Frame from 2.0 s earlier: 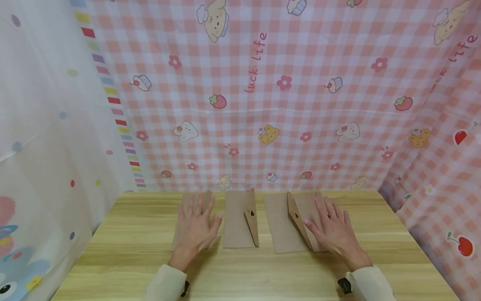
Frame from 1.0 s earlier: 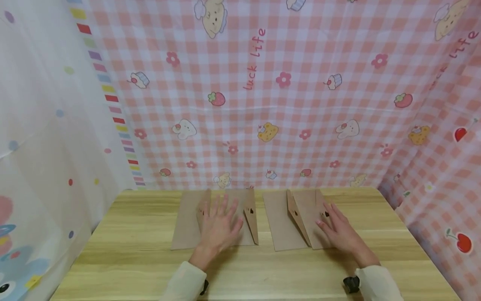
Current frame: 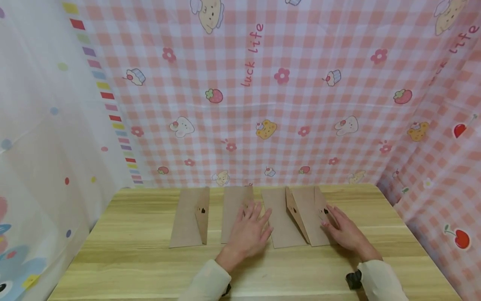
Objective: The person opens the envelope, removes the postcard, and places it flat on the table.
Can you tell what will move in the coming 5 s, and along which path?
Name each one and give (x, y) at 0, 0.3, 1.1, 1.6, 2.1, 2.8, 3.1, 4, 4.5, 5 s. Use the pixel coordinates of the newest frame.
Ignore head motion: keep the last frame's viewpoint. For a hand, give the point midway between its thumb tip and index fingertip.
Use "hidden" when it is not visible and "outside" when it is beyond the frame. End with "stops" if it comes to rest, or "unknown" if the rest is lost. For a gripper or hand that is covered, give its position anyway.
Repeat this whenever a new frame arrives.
left hand: (268, 215) (278, 218) (312, 238) (320, 243) (322, 245) stops

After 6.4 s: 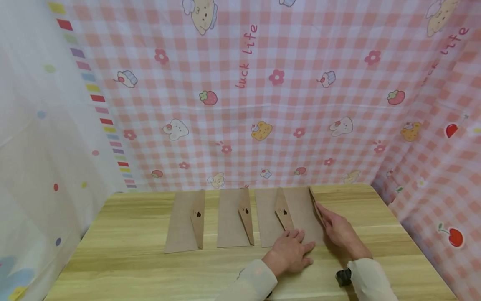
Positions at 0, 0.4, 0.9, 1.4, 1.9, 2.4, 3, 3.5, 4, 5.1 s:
right hand: (316, 208) (316, 208) (320, 207) (327, 213) (326, 213) (321, 211) stops

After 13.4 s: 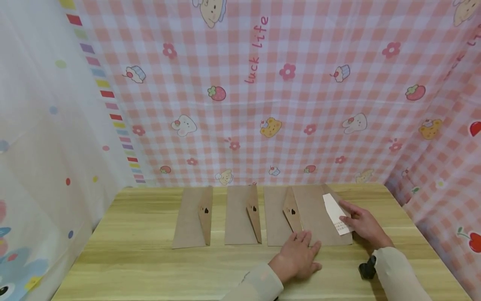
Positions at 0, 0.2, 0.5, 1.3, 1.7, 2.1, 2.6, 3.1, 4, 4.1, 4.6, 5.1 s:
white postcard with red text: (335, 215) (336, 214) (336, 215) (338, 216) (339, 217) (339, 217) (339, 218) (344, 218) (349, 219) (349, 219) (351, 218) (355, 217)
right hand: (333, 206) (333, 206) (333, 205) (339, 207) (340, 207) (338, 205) (339, 205) (343, 208) (350, 210) (350, 209) (352, 208) (355, 207)

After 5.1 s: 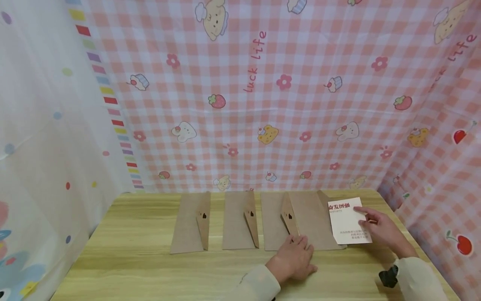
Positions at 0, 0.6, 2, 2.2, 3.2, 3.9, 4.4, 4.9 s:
white postcard with red text: (349, 221) (355, 221) (352, 229) (352, 234) (353, 250) (352, 263) (349, 269) (348, 272)
right hand: (349, 211) (355, 210) (354, 217) (353, 222) (354, 237) (351, 248) (349, 255) (349, 258)

